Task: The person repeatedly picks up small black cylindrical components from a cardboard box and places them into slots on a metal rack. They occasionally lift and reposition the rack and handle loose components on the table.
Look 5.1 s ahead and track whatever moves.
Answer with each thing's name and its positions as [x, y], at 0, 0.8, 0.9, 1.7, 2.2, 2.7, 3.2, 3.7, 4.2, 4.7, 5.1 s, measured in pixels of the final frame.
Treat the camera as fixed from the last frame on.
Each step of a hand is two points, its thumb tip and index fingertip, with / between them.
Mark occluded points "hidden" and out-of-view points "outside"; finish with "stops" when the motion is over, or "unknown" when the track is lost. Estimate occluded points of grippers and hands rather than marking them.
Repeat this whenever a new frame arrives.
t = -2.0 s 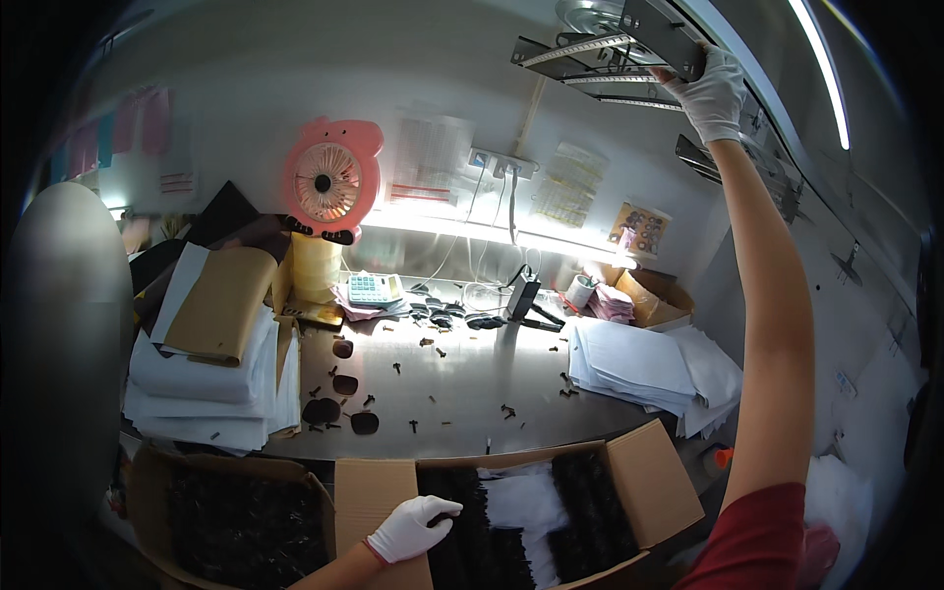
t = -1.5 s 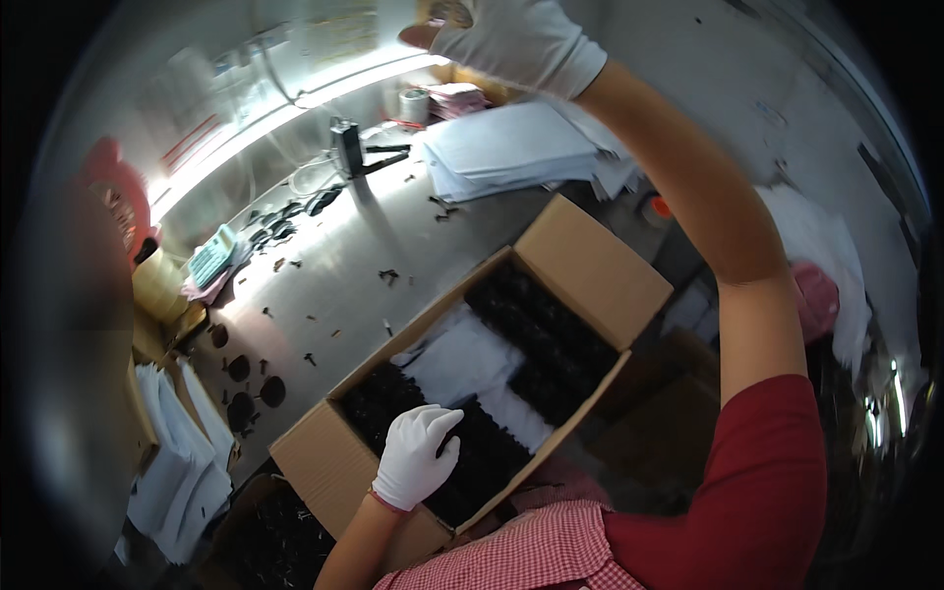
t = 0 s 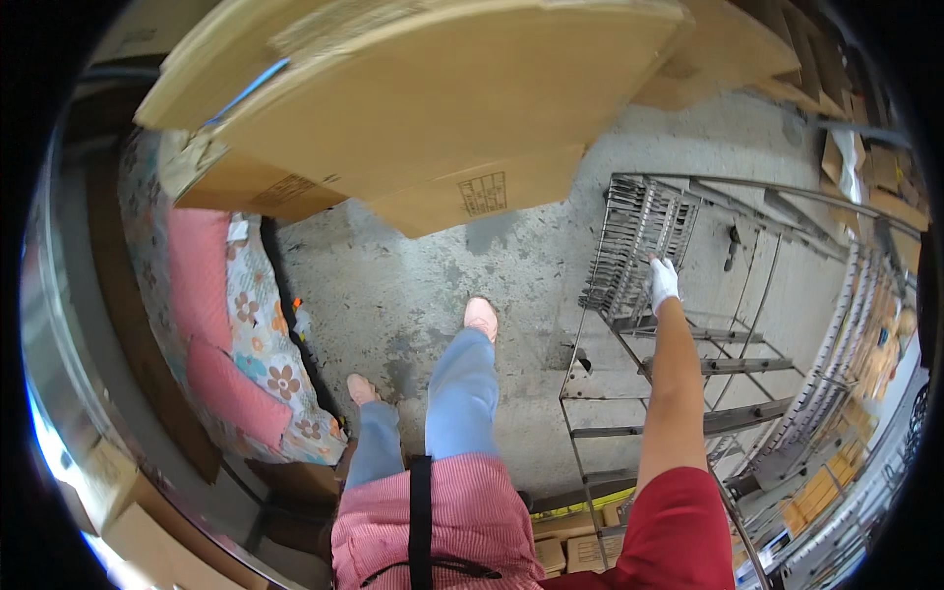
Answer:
slotted metal lens rack: [639, 248] hidden hidden [129, 558] [131, 555] [133, 538] [138, 547] stops
stack of dark lenses: hidden hidden hidden hidden hidden [100, 516] [114, 522] [141, 568] [138, 536] [140, 557] [140, 540]

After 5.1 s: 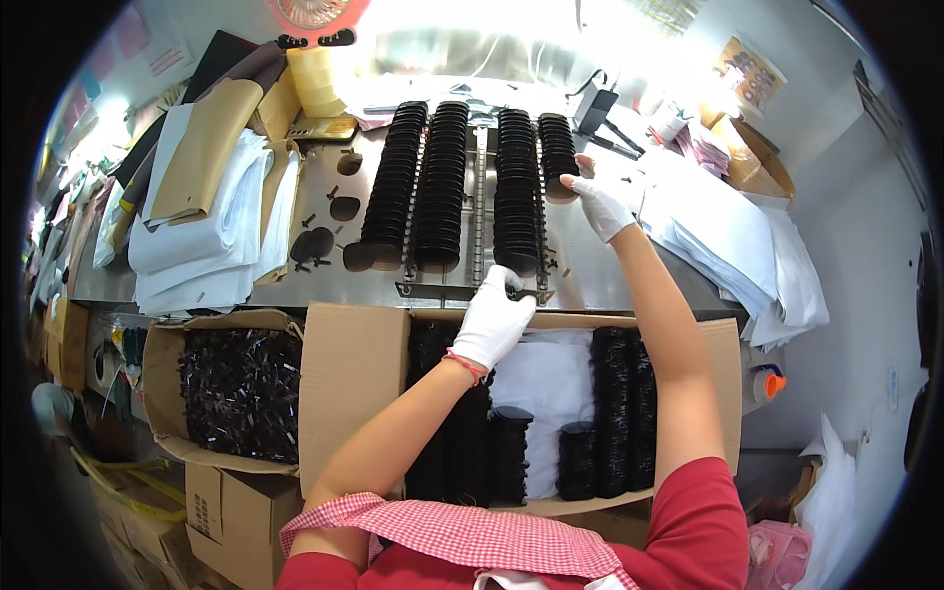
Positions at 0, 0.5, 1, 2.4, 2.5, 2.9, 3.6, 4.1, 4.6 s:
stack of dark lenses: [515, 292] [512, 292] [507, 301] [508, 299] [507, 301] [511, 298] [579, 407] [577, 424] hidden
left hand: [526, 299]/[515, 286] [524, 300]/[521, 288] [509, 267]/[507, 262] [535, 304]/[526, 292] [534, 303]/[523, 293] [533, 300]/[524, 289] [544, 369]/[548, 342] [422, 312]/[389, 288] [431, 285]/[424, 276]
right hand: [563, 179]/[571, 159] [545, 192]/[532, 163] [551, 204]/[555, 195] [539, 130]/[537, 121] [525, 135]/[523, 121] [565, 124]/[559, 111] [579, 417]/[572, 392] [559, 401]/[568, 391] [438, 254]/[458, 222]

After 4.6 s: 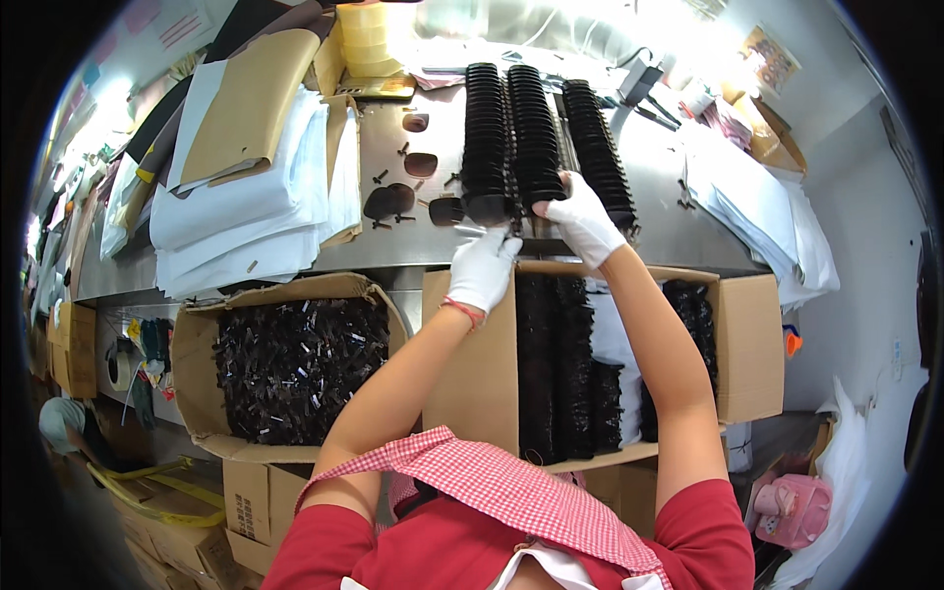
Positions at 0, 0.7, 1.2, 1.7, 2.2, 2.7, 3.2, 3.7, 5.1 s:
stack of dark lenses: [534, 140] [516, 249] [553, 245] [554, 250] [553, 228] [567, 254] [554, 223] [552, 230] [639, 285]
left hand: [519, 240]/[503, 232] [525, 250]/[492, 225] [563, 236]/[551, 223] [560, 263]/[557, 248] [533, 185]/[534, 181] [574, 261]/[567, 253] [577, 214]/[571, 208] [576, 239]/[572, 230] [613, 256]/[626, 249]
right hand: [533, 207]/[541, 178] [565, 179]/[545, 147] [534, 145]/[538, 126] [519, 168]/[515, 133] [541, 200]/[530, 185] [512, 133]/[500, 99] [544, 119]/[522, 92] [521, 95]/[536, 78] [622, 300]/[628, 260]

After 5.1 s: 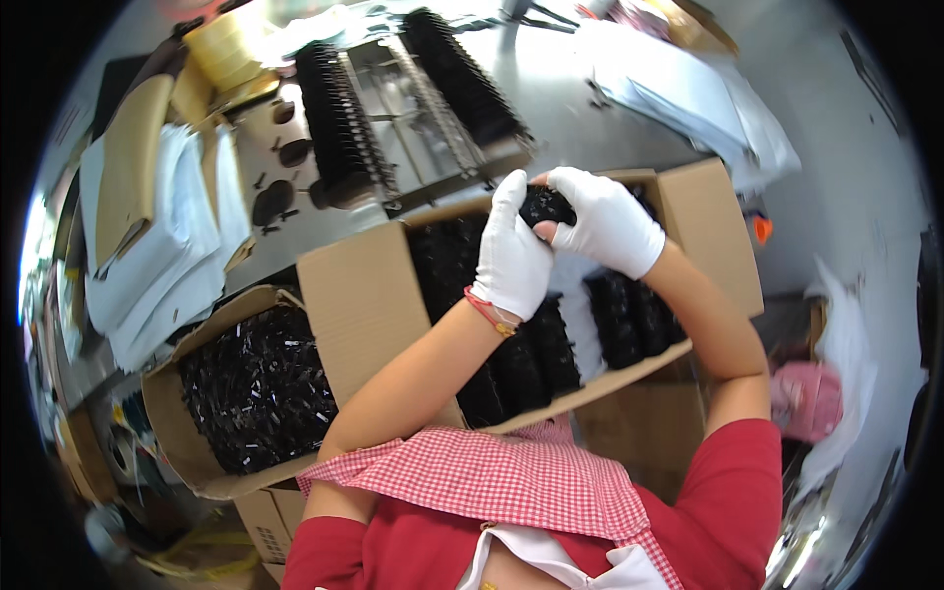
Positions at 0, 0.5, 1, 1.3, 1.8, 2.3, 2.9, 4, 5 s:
stack of dark lenses: [547, 208] [594, 269] [602, 268] stops
stack of dark lenses: [332, 122] [332, 122] [356, 156] [363, 183] [356, 192] [406, 167] [386, 149] [419, 129] [415, 152]
left hand: [515, 181]/[533, 170] [471, 208]/[482, 186] [373, 182]/[334, 150] [375, 187]/[355, 182] [375, 225]/[368, 206] [350, 145]/[322, 113] [344, 138]/[344, 128] [331, 97]/[325, 97] [309, 49]/[305, 35]
right hand: [540, 228]/[537, 181] [580, 258]/[588, 252] [419, 195]/[425, 187] [413, 194]/[423, 193] [343, 233]/[343, 157] [396, 186]/[394, 149] [357, 181]/[374, 105] [389, 152]/[410, 95] [404, 173]/[405, 120]

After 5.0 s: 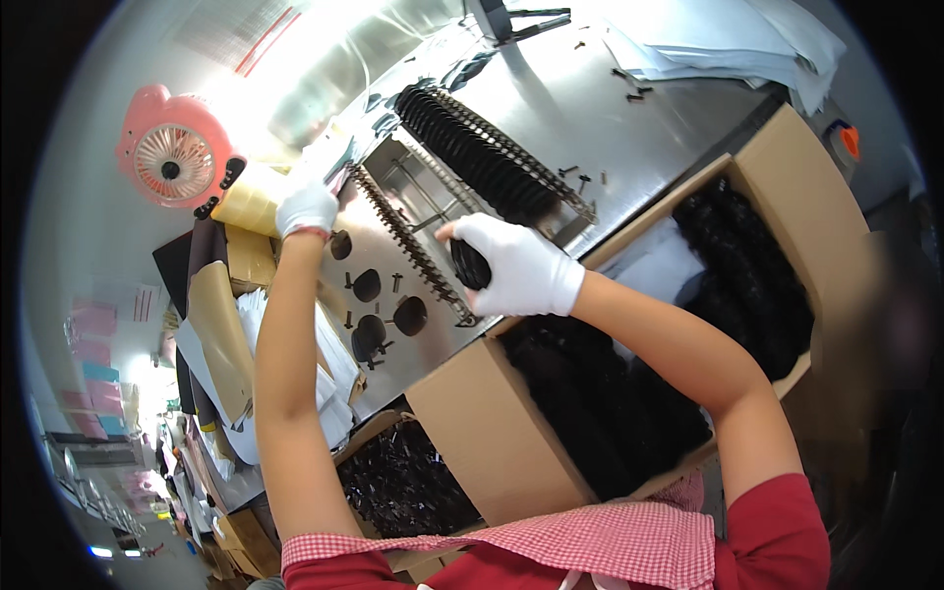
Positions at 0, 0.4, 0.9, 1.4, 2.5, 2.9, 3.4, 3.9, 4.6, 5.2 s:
stack of dark lenses: [469, 263] [502, 350] [638, 344] stops
stack of dark lenses: [472, 152] [472, 152] [472, 152] [472, 152] [484, 203] [498, 228] [503, 240] [490, 199] [493, 227] [483, 192]
left hand: [329, 182]/[318, 168] [532, 328]/[507, 284] [663, 330]/[637, 303] [643, 312]/[631, 290] [487, 220]/[484, 221] [477, 179]/[418, 146] [499, 151]/[481, 147] [486, 206]/[482, 197] [465, 133]/[437, 130] [432, 135]/[420, 127]
right hand: [467, 289]/[443, 236] [505, 372]/[490, 306] [724, 317]/[730, 256] [676, 250]/[660, 233] [494, 280]/[502, 190] [492, 252]/[490, 219] [506, 252]/[492, 234] [474, 229]/[475, 151] [497, 241]/[468, 216] [468, 208]/[469, 168]

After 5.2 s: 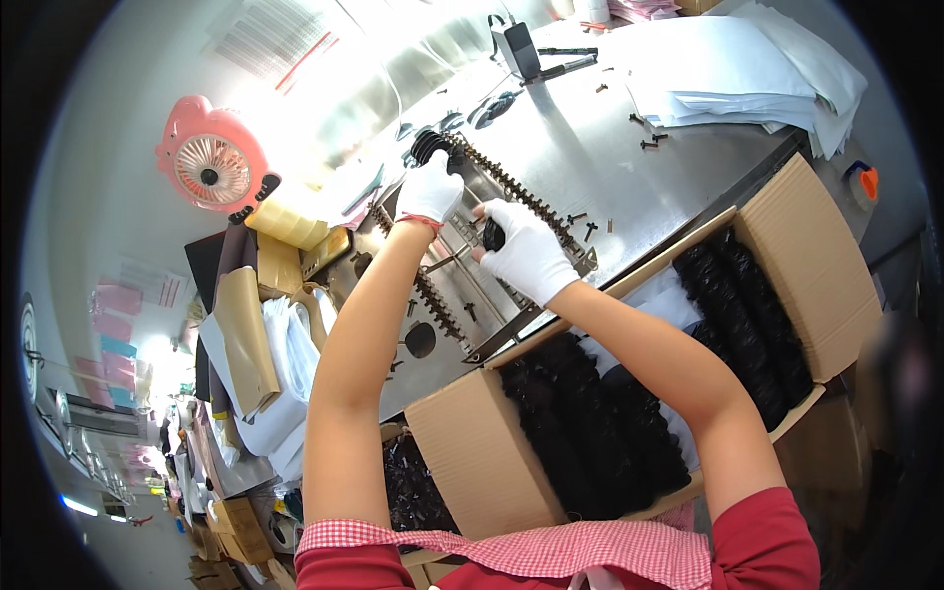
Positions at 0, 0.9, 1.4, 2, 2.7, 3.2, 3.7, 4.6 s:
stack of dark lenses: [493, 235] [504, 224] [489, 255] [496, 253] [464, 310] [452, 489] [476, 478] [381, 501]
brown tinted lens: hidden hidden hidden [478, 325] hidden hidden hidden [370, 445]
left hand: [450, 175]/[441, 165] [457, 187]/[452, 174] [478, 252]/[476, 231] [456, 145]/[446, 114] [468, 314]/[461, 285] [469, 469]/[466, 444] [463, 448]/[477, 434] [413, 479]/[365, 468]
right hand: [477, 249]/[480, 212] [477, 245]/[486, 193] [467, 280]/[457, 214] [486, 271]/[479, 245] [462, 330]/[439, 263] [451, 335]/[448, 314] [488, 322]/[491, 298] [379, 446]/[378, 435]

